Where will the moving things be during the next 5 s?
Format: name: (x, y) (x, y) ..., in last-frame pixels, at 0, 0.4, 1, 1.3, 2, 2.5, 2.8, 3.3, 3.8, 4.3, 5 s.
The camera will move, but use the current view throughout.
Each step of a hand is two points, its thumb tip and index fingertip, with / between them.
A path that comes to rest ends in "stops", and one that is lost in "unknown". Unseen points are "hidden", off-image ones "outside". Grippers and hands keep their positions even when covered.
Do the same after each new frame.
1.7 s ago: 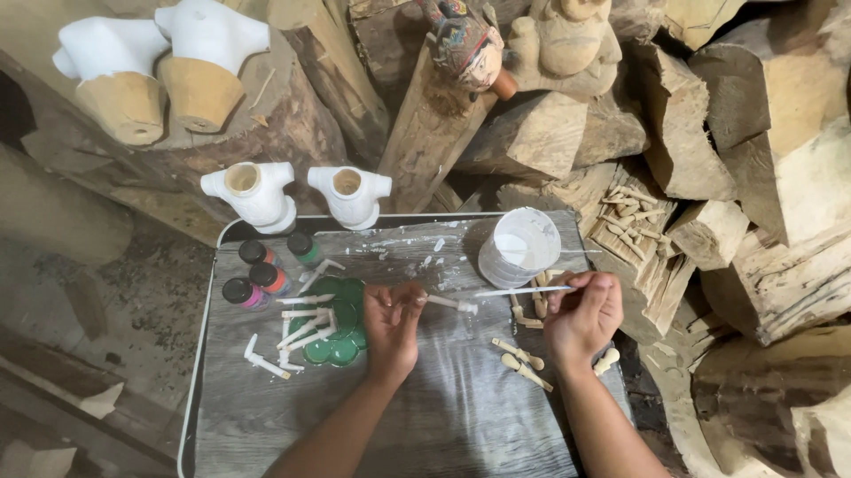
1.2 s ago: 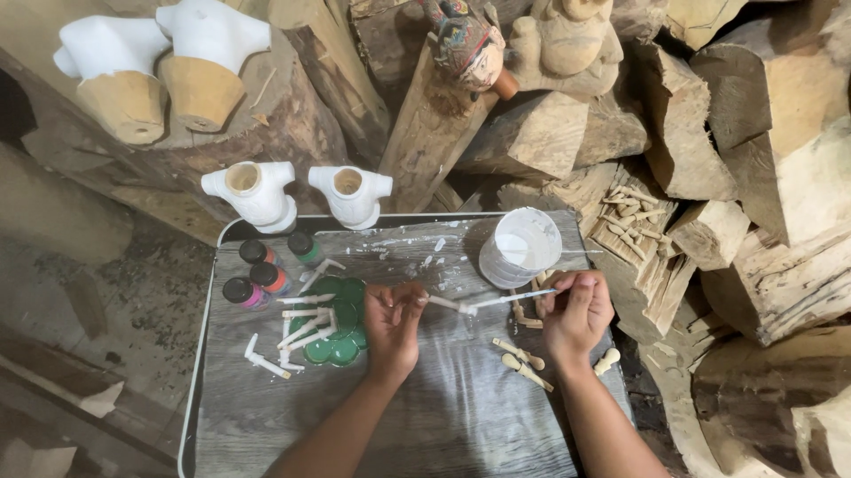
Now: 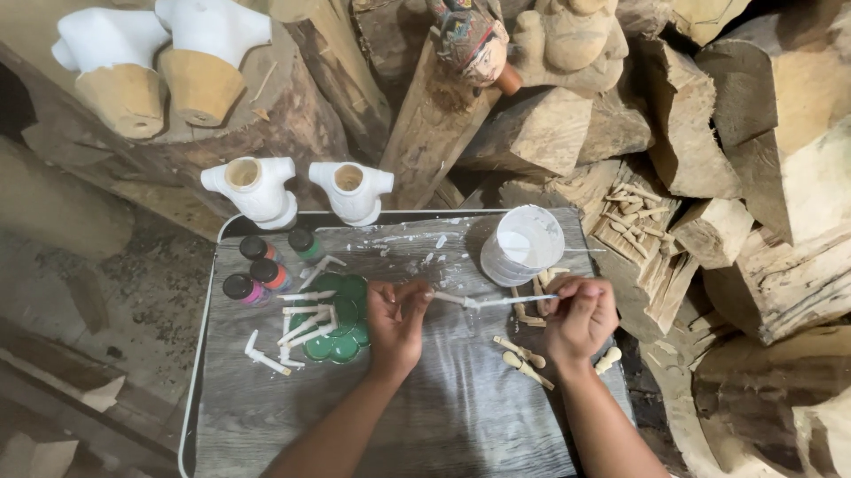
thin paintbrush with blue handle: (519, 300) (519, 289) (521, 289) (524, 292) (520, 299) (516, 299) (512, 294) (523, 291) (511, 303) (504, 300) (504, 310)
right hand: (601, 290)/(569, 297) (594, 270)/(566, 279) (598, 267)/(572, 276) (606, 274)/(577, 284) (601, 295)/(570, 301) (587, 289)/(557, 299) (589, 286)/(558, 295) (596, 275)/(567, 286) (568, 308)/(545, 311) (555, 302)/(534, 306) (555, 319)/(534, 318)

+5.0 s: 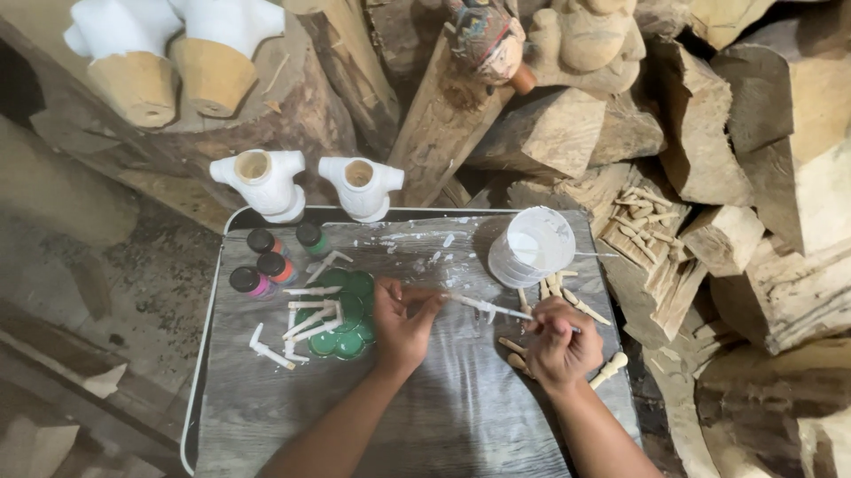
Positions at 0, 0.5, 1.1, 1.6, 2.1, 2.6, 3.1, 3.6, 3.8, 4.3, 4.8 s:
thin paintbrush with blue handle: (512, 313) (517, 308) (520, 297) (521, 293) (527, 303) (565, 296) (548, 235) stops
white-painted wooden puppet arm: (469, 301) (469, 300) (469, 304) (469, 303) (466, 298) (466, 297) (466, 298) (467, 298) (465, 295) (464, 291) (442, 279)
left hand: (450, 298)/(403, 296) (450, 297)/(405, 294) (448, 299)/(404, 296) (446, 296)/(402, 295) (445, 295)/(402, 292) (441, 294)/(398, 293) (444, 295)/(399, 293) (444, 294)/(400, 294) (436, 297)/(399, 293) (437, 290)/(403, 291) (412, 277)/(387, 276)
right hand: (564, 324)/(542, 322) (572, 316)/(547, 317) (585, 283)/(558, 295) (600, 286)/(570, 295) (594, 296)/(564, 307) (645, 340)/(611, 323) (568, 280)/(561, 263) (557, 311)/(560, 301) (503, 381)/(482, 361) (420, 396)/(444, 397) (419, 393)/(446, 394)

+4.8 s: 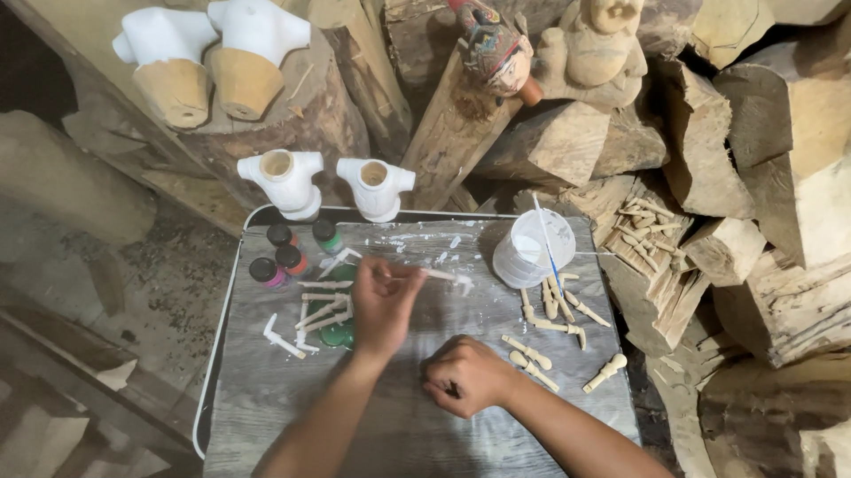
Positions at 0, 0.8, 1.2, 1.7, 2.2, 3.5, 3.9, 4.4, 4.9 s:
white-painted wooden puppet arm: (448, 276) (339, 272) stops
left hand: (420, 274)/(396, 272) (323, 259)/(292, 263) (319, 257)/(292, 258) (314, 258)/(306, 254) (315, 265)/(313, 252) (467, 329)/(482, 332) (461, 330)/(478, 334) (458, 324)/(473, 328) (458, 323)/(473, 324)
right hand: (423, 384)/(449, 387) (425, 383)/(446, 387) (427, 389)/(433, 388) (426, 385)/(433, 389) (425, 383)/(435, 387) (427, 386)/(444, 387) (426, 390)/(447, 393) (490, 334)/(488, 336) (517, 351)/(517, 342)

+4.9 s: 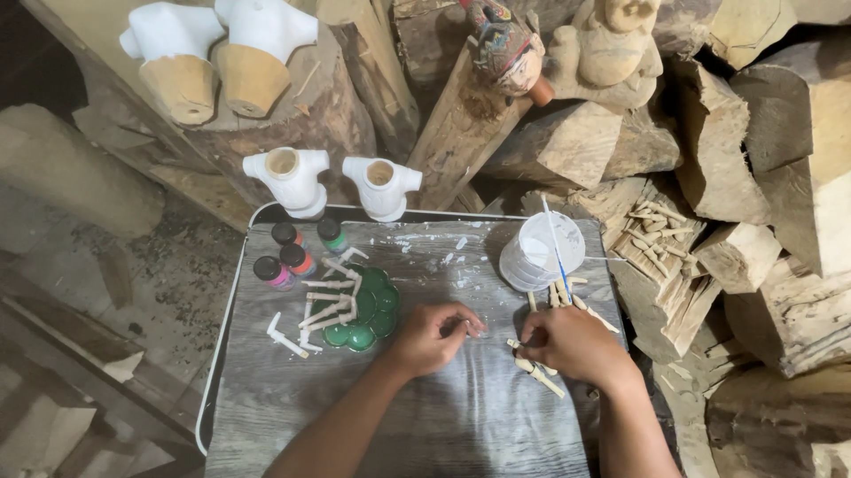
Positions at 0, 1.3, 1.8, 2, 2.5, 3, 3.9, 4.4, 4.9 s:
thin paintbrush with blue handle: (556, 244) (556, 244) (556, 244) (556, 244) (556, 244) (554, 246) (552, 267) (549, 271) (583, 262)
small carved wooden puppet limb: (529, 353) (481, 319) (484, 307) stops
right hand: (525, 358)/(525, 348) (480, 346)/(478, 330) (490, 332)/(476, 324) (522, 341)/(511, 340) (583, 296)/(604, 265) (552, 297)/(552, 284) (562, 271)/(564, 265) (565, 273)/(560, 267) (615, 279)/(609, 276)

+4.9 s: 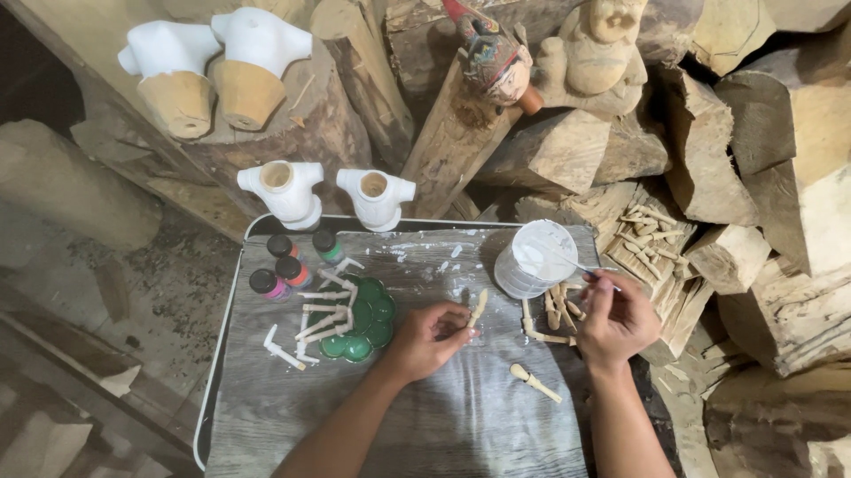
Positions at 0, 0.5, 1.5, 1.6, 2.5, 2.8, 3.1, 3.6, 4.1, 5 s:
thin paintbrush with blue handle: (574, 263) (577, 259) (559, 280) (546, 281) (527, 298) (526, 303) (531, 301) (529, 298) (533, 310) (523, 313)
small carved wooden puppet limb: (477, 311) (477, 310) (472, 297) stops
left hand: (471, 335)/(471, 316) (469, 334)/(471, 315) (471, 320)/(466, 300) stops
right hand: (606, 279)/(600, 276) (607, 279)/(600, 271) (641, 287)/(618, 283) (630, 289)/(607, 286) (569, 310)/(564, 307) (569, 312)/(564, 310) (575, 314)/(568, 311) (569, 312)/(563, 309) (560, 317)/(557, 317) (552, 326)/(548, 324)

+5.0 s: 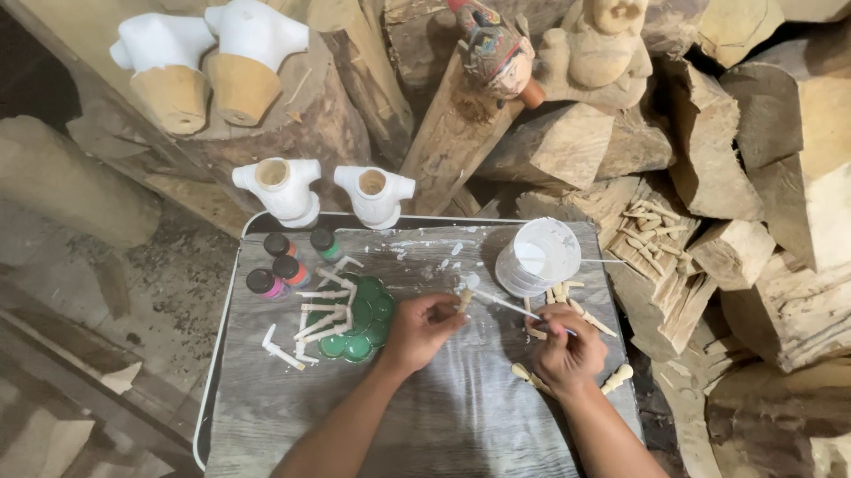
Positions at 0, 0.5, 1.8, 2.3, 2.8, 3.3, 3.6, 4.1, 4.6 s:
right hand: (553, 326)/(549, 324) (570, 326)/(561, 324) (557, 328)/(551, 326) (574, 321)/(565, 318) (562, 329)/(554, 325) (557, 342)/(551, 333) (551, 343)/(547, 334) (554, 341)/(553, 331) (573, 325)/(561, 322)

